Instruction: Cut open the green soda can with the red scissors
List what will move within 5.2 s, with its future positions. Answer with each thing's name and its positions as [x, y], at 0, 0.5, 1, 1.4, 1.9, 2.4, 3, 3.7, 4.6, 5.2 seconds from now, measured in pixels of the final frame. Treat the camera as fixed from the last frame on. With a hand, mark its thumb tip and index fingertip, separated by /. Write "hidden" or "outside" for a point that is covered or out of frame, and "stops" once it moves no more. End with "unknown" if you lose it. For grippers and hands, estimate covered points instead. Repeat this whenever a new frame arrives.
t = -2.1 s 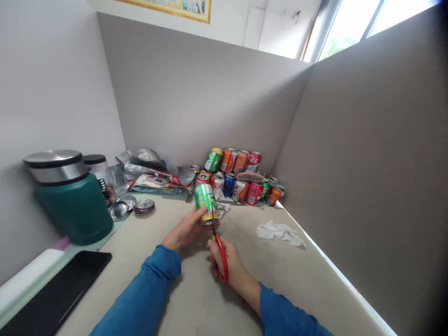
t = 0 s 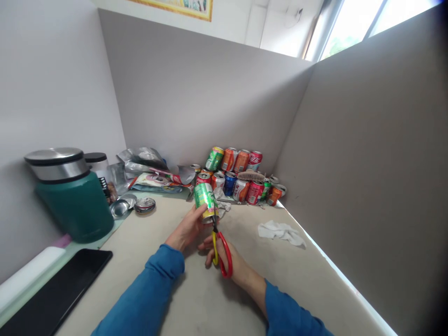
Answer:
left hand: [209, 204]/[211, 202] [207, 205]/[210, 204] [207, 207]/[207, 193] [210, 208]/[210, 195] [208, 206]/[207, 193] [208, 206]/[206, 193] [207, 206]/[209, 200] stops

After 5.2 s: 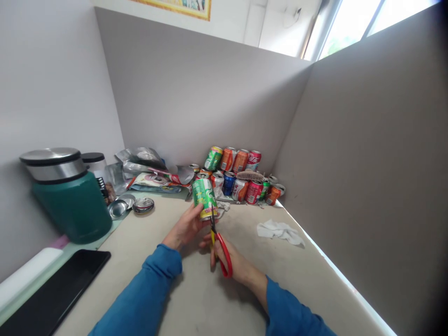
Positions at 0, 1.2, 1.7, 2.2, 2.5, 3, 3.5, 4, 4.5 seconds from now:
left hand: [205, 203]/[209, 200] [208, 207]/[211, 199] [207, 205]/[209, 198] [207, 204]/[211, 202] [206, 205]/[210, 199] [209, 205]/[211, 205] [209, 208]/[209, 194] stops
right hand: [213, 239]/[203, 241] [212, 236]/[208, 248] [210, 234]/[209, 250] [213, 236]/[203, 245] [214, 238]/[202, 243] [216, 237]/[202, 241] [216, 235]/[204, 244] [210, 236]/[208, 250] [209, 236]/[208, 250]

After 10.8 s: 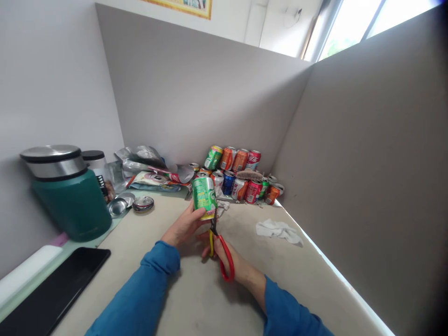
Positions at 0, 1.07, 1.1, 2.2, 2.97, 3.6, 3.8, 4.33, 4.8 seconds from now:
right hand: [215, 237]/[199, 241] [218, 233]/[200, 242] [218, 233]/[200, 242] [214, 232]/[206, 251] [212, 231]/[208, 249] [216, 236]/[202, 242] [217, 235]/[203, 242] [212, 233]/[208, 249] [208, 234]/[208, 248]

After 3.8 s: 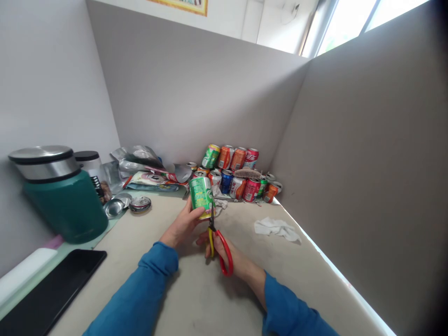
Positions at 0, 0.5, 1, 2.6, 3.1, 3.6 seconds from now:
green soda can: [202, 198] [202, 198] [201, 197] [224, 191] stops
red and yellow handled scissors: [218, 243] [218, 244] [215, 244] [228, 230] stops
left hand: [206, 207]/[202, 188] [206, 208]/[203, 189] [204, 207]/[201, 187] [241, 260]/[222, 213] [234, 254]/[222, 215] [233, 251]/[221, 217]
right hand: [214, 235]/[200, 242] [209, 232]/[206, 248] [205, 233]/[205, 248] [220, 227]/[217, 239] stops

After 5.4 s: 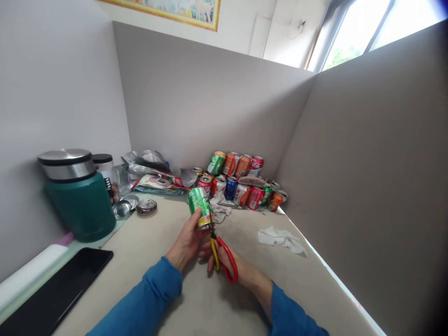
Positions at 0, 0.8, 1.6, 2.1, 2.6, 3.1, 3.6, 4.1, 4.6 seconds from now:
left hand: [202, 207]/[216, 216] [207, 211]/[208, 209] [202, 209]/[207, 209] [204, 209]/[212, 214] [203, 209]/[212, 215] [204, 208]/[212, 213] [205, 207]/[211, 208] stops
right hand: [217, 245]/[203, 252] [213, 243]/[206, 257] [209, 243]/[205, 258] stops

